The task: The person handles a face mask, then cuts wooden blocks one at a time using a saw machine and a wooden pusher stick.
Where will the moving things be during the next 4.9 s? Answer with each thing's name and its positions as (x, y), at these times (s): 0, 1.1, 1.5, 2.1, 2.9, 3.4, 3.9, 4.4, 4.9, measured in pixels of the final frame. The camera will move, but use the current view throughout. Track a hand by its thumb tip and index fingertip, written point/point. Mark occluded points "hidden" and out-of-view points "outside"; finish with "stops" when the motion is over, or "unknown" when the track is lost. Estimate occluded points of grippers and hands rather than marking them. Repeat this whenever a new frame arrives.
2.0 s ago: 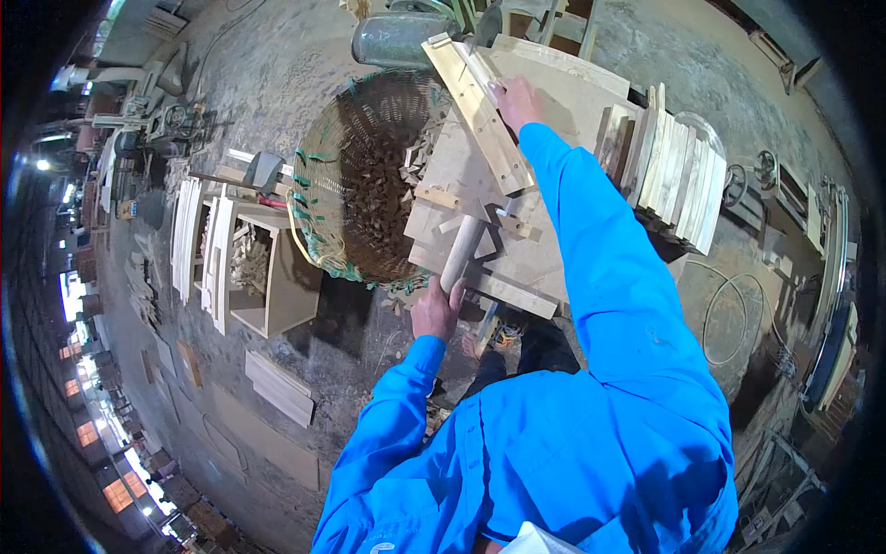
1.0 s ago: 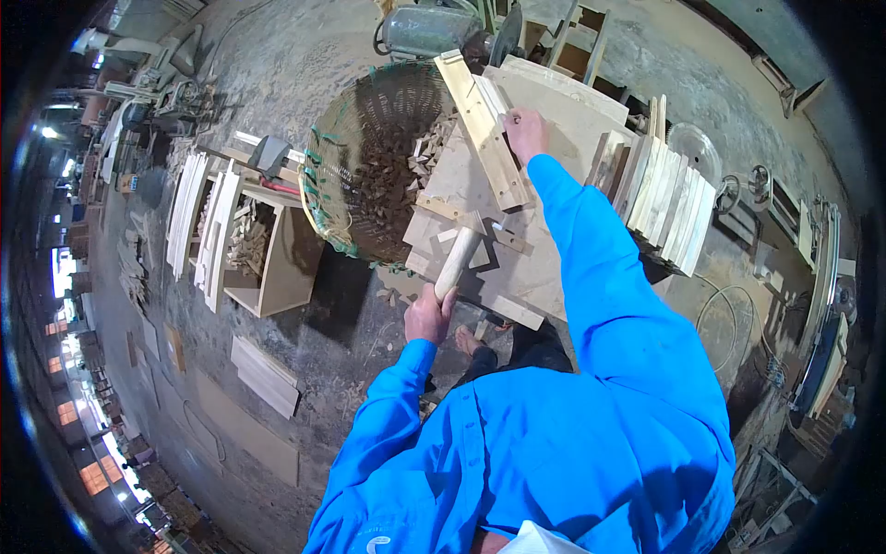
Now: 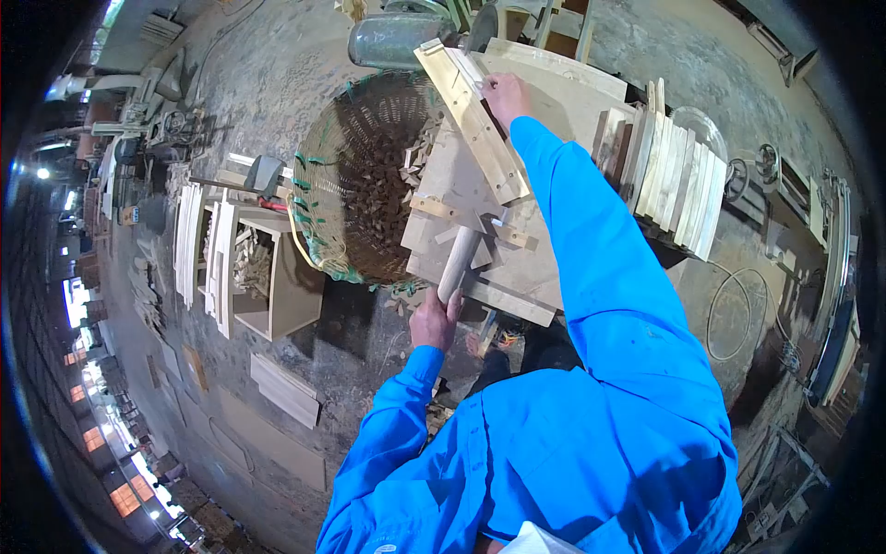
wooden pusher stick: (458, 265) (442, 271) (442, 269) (435, 261) (425, 271) (419, 316) (414, 339) (429, 332) (403, 397)
pale wooden block: (472, 72) (463, 92) (448, 70) (443, 63) (464, 95) (341, 185) hidden hidden hidden
left hand: (458, 293)/(440, 301) (443, 302)/(423, 309) (443, 298)/(424, 309) (435, 289)/(418, 299) (429, 299)/(408, 306) (432, 328)/(419, 330) (430, 352)/(420, 349) (434, 351)/(421, 347) unknown
right hand: (479, 86)/(484, 81) (476, 100)/(485, 98) (456, 76)/(462, 80) (450, 68)/(456, 71) (467, 96)/(474, 89) (362, 199)/(369, 183) (463, 362)/(463, 348) (527, 393)/(533, 381) unknown

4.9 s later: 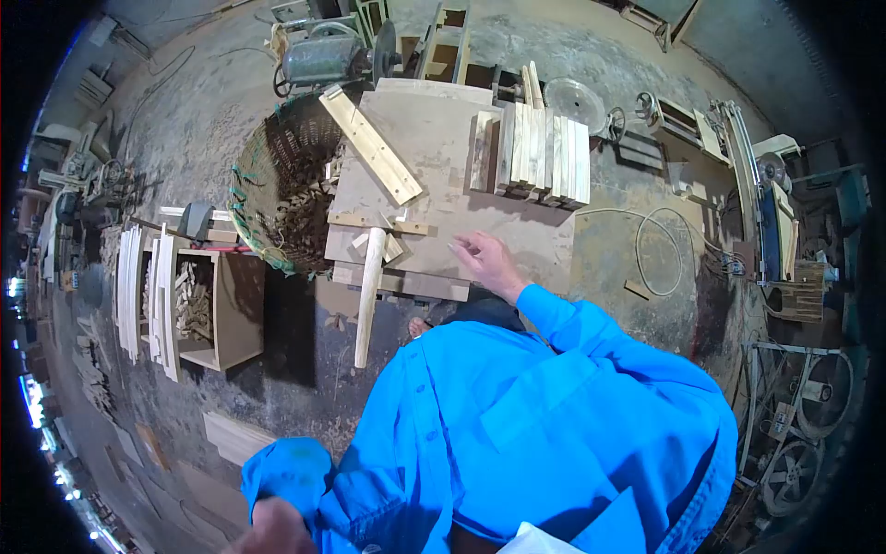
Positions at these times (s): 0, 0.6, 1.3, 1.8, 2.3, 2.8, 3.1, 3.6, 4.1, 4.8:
white face mask: hidden hidden (522, 412) (424, 233) (380, 263) (390, 272) (333, 290) (396, 287) (401, 268) (379, 295)

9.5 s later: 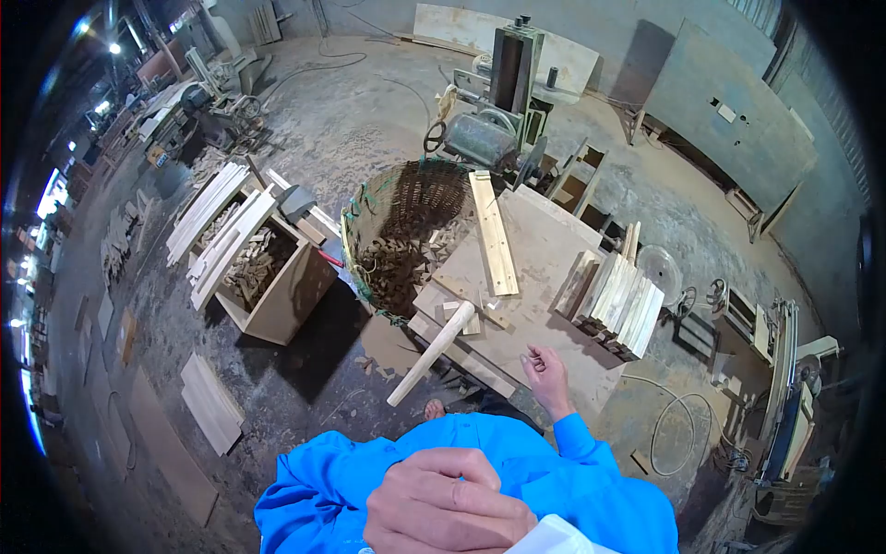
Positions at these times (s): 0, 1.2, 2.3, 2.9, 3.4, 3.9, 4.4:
wooden pusher stick: (432, 353) (432, 353) (432, 353) (432, 353) (432, 353) (432, 353) (450, 331)
left hand: outside/(500, 545) outside outside outside outside (463, 310)/(453, 303) (453, 346)/(435, 346)
right hand: (525, 360)/(531, 348) outside outside (537, 539)/(510, 512) (555, 522)/(528, 527) (522, 285)/(523, 270) (563, 271)/(566, 273)

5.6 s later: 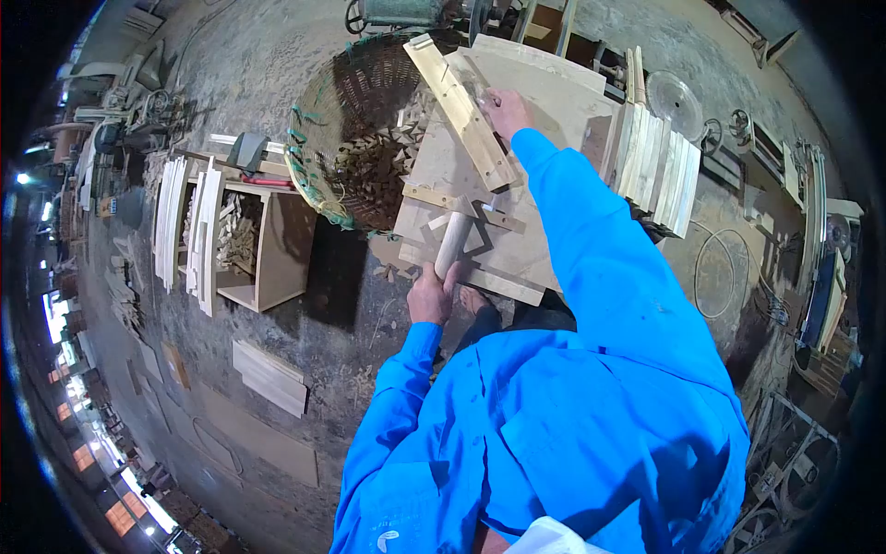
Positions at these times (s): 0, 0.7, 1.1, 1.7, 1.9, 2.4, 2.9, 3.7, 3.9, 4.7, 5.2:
wooden pusher stick: (451, 247) (456, 233) (467, 195) (476, 161) (470, 174) (457, 222) (458, 232) (478, 160) (477, 160) (457, 224) (452, 244)
brownish wooden block: (475, 86) (474, 68) (484, 38) (498, 19) (507, 29) (492, 76) (475, 64) (493, 17) (497, 17) (506, 68) (495, 91)
left hand: (456, 267)/(436, 276) (461, 252)/(440, 262) (475, 212)/(453, 222) (485, 177)/(464, 187) (480, 189)/(457, 197) (465, 241)/(443, 251) (462, 250)/(442, 262) (487, 175)/(465, 189) (486, 176)/(465, 189) (465, 239)/(444, 249) (458, 260)/(439, 269)
right hand: (480, 103)/(486, 91) (481, 85)/(486, 77) (492, 54)/(496, 51) (503, 37)/(506, 29) (510, 52)/(516, 44) (504, 95)/(506, 89) (482, 78)/(486, 74) (497, 28)/(500, 28) (505, 35)/(507, 32) (506, 83)/(519, 82) (500, 80)/(506, 72)

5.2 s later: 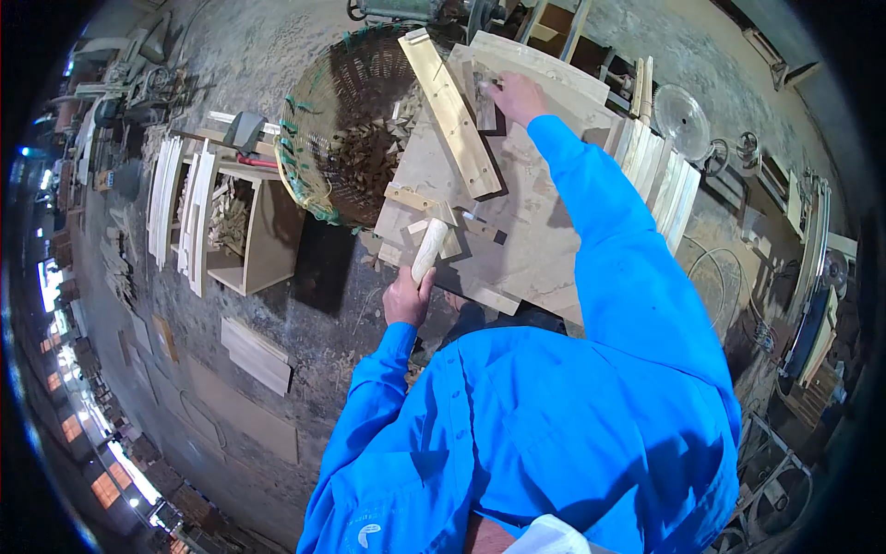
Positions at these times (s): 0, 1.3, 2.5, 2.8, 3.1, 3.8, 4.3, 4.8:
brownish wooden block: (485, 100) (497, 115) hidden hidden hidden hidden hidden hidden
long wooden block: hidden hidden hidden (617, 178) (593, 162) (519, 118) (464, 94) (464, 80)
right hand: (491, 88)/(499, 80) (525, 118)/(512, 94) (463, 241)/(473, 218) (579, 220)/(606, 201) (547, 214)/(563, 190) (519, 161)/(535, 149) (468, 127)/(484, 120) (474, 108)/(480, 98)

